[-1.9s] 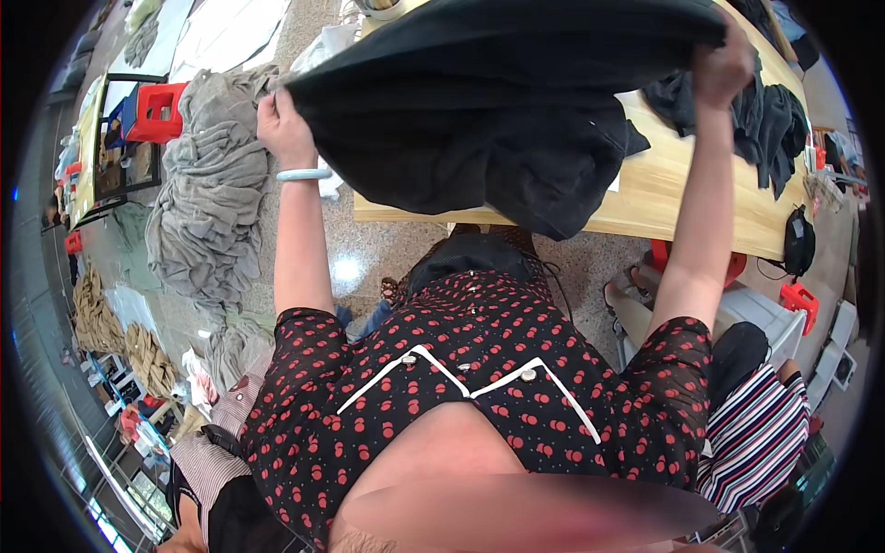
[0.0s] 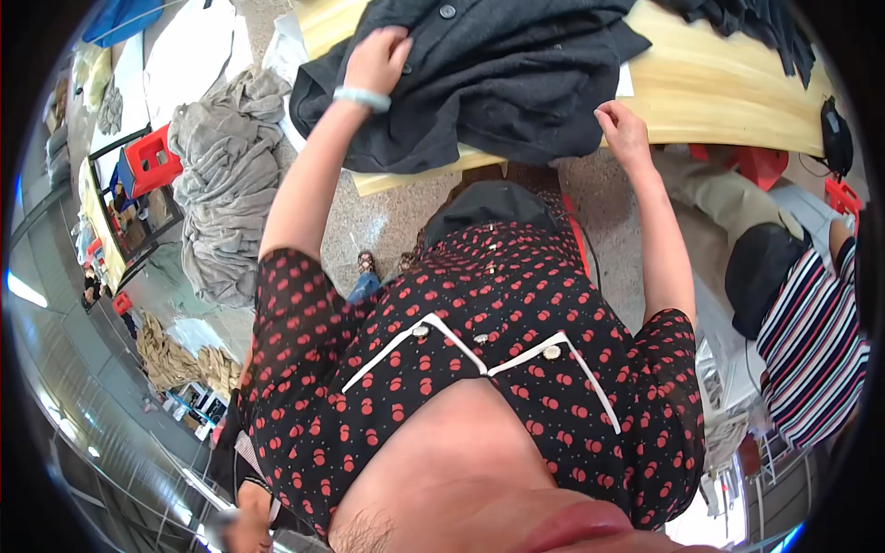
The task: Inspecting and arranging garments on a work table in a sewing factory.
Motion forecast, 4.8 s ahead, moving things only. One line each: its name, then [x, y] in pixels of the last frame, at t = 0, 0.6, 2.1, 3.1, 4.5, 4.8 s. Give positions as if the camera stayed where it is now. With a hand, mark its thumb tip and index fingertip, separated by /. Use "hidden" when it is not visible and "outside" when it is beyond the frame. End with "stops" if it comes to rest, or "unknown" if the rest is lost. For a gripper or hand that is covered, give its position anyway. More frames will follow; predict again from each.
dark grey buttoned cardigan: [477, 76] [425, 55] [366, 91] [369, 88] [402, 56] [368, 94]
left hand: [403, 56]/[394, 44] outside [452, 72]/[467, 67] [467, 70]/[472, 72] [465, 90]/[467, 74] [446, 121]/[451, 103]
right hand: [598, 108]/[602, 108] [547, 145]/[547, 138] [491, 121]/[490, 119] [484, 107]/[482, 101] [493, 91]/[494, 90] [477, 113]/[473, 108]

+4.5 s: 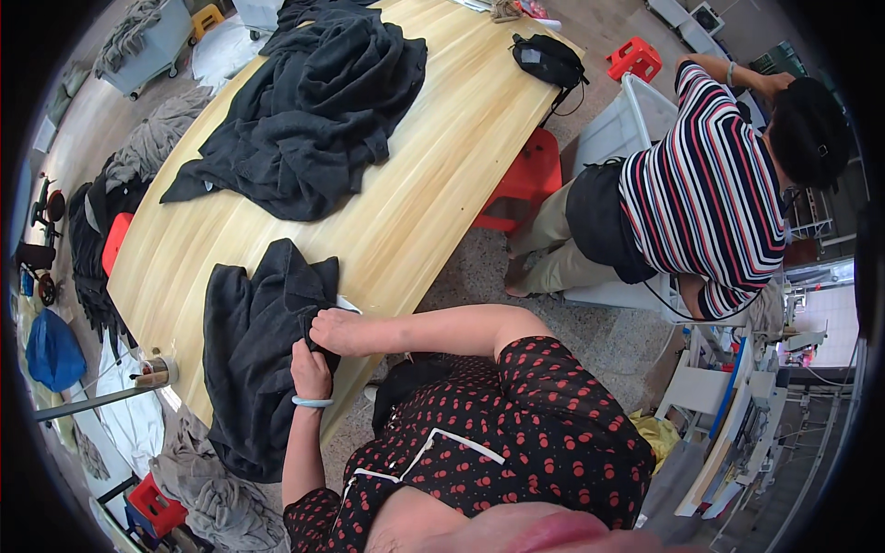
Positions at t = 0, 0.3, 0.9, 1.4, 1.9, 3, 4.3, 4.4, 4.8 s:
dark grey buttoned cardigan: [263, 353] [259, 387] [248, 405] [277, 401] [296, 367] [285, 349] [273, 395] stops
left hand: [312, 351]/[307, 340] [312, 380]/[307, 367] [301, 360]/[299, 348] [298, 425]/[283, 407] [319, 351]/[310, 345] [288, 364]/[288, 362] [307, 350]/[304, 351] stops
right hand: [325, 342]/[326, 340] [326, 363]/[322, 362] [304, 334]/[299, 332] [352, 250]/[335, 242] [328, 303]/[311, 289] [292, 364]/[297, 364] [315, 340]/[306, 337] [318, 333]/[310, 332] [312, 332]/[307, 330]

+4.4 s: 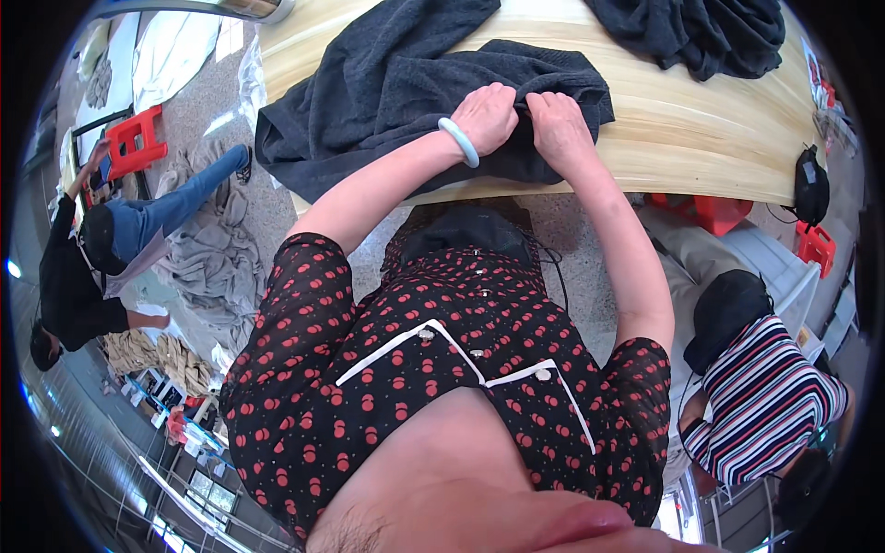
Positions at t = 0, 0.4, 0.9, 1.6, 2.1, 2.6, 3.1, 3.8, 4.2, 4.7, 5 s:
dark grey buttoned cardigan: [422, 104] [422, 104] [428, 127] [424, 122] [422, 99] [410, 91] [414, 115] [432, 109] [444, 103] [436, 103] [438, 109]
left hand: [509, 108]/[502, 105] [514, 112]/[511, 106] [468, 113]/[464, 113] [479, 121]/[466, 123] [486, 121]/[473, 126] [489, 113]/[486, 120] [492, 147]/[479, 143] [484, 140]/[484, 129] [482, 131]/[486, 121] [480, 127]/[488, 116] [482, 129]/[474, 128]
right hand: [536, 113]/[530, 103] [541, 107]/[538, 101] [514, 111]/[521, 98] [494, 134]/[491, 131] [500, 144]/[495, 138] [501, 130]/[499, 115] [503, 151]/[505, 141] [506, 140]/[502, 128] [505, 135]/[505, 133] [513, 133]/[510, 124] [529, 116]/[533, 109]

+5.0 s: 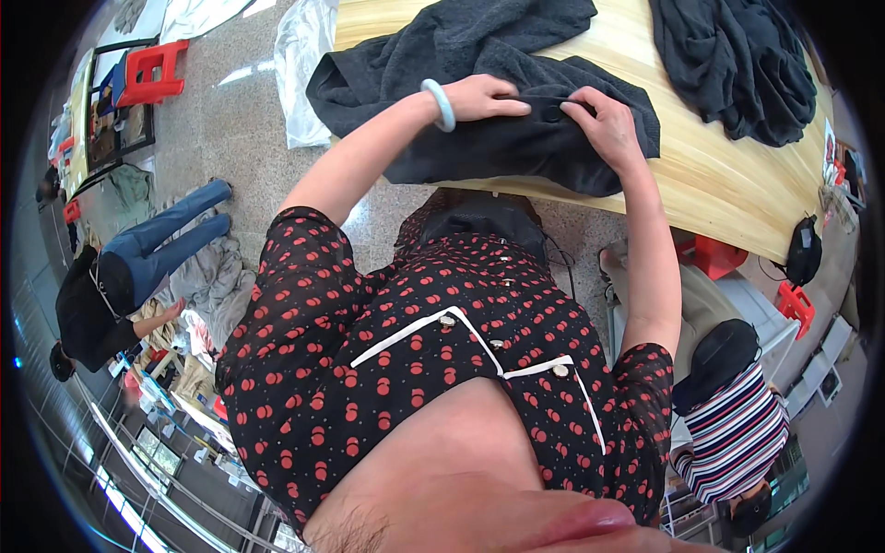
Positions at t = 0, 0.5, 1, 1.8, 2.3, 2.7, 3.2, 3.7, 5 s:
dark grey buttoned cardigan: [477, 90] [499, 92] [490, 97] [507, 105] [519, 80] [529, 90] [544, 98] [532, 104] [560, 109]
left hand: [520, 115]/[511, 113] [486, 125]/[479, 116] [493, 140]/[485, 129] [483, 138]/[479, 129] [512, 96]/[503, 98] [525, 111]/[508, 113] [537, 144]/[524, 130] [512, 141]/[512, 136] [548, 132]/[550, 118]
right hand: [568, 108]/[572, 102] [514, 135]/[513, 121] [507, 168]/[508, 158] [511, 153]/[509, 148] [526, 121]/[524, 114] [534, 128]/[533, 120] [551, 143]/[549, 134] [533, 146]/[533, 142] [556, 144]/[558, 136]

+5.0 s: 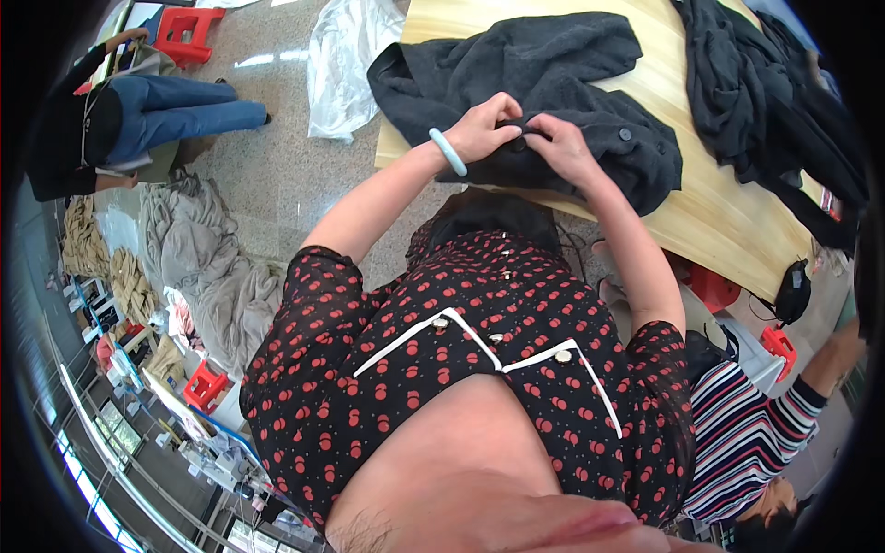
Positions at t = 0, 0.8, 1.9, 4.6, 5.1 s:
dark grey buttoned cardigan: [523, 100] [531, 122] hidden hidden hidden
dark grey buttoned cardigan: hidden hidden hidden [753, 188] [832, 255]
left hand: [516, 126]/[516, 111] [422, 113]/[418, 115] [426, 120]/[423, 120] [730, 197]/[728, 200] unknown
right hand: [528, 135]/[529, 126] [590, 151]/[594, 117] [652, 21]/[662, 25] [776, 283]/[775, 273] [821, 293]/[825, 283]

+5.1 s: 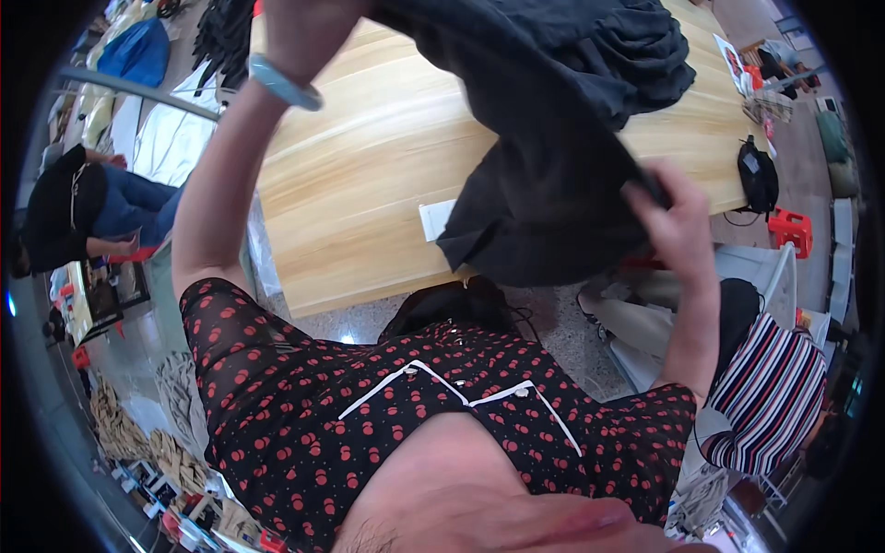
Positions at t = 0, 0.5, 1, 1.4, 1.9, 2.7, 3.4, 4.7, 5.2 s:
dark grey buttoned cardigan: [546, 159] [545, 115] [428, 185] [310, 281] [299, 271] [292, 275] [304, 296] [272, 300] [272, 300]
left hand: outside outside [178, 273]/[181, 258] [264, 361]/[262, 361] [261, 244]/[244, 236] [261, 221]/[258, 215] [323, 293]/[321, 290] [327, 360]/[341, 360] [298, 416]/[311, 411]
right hand: [641, 188]/[640, 168] [783, 93]/[783, 82] unknown

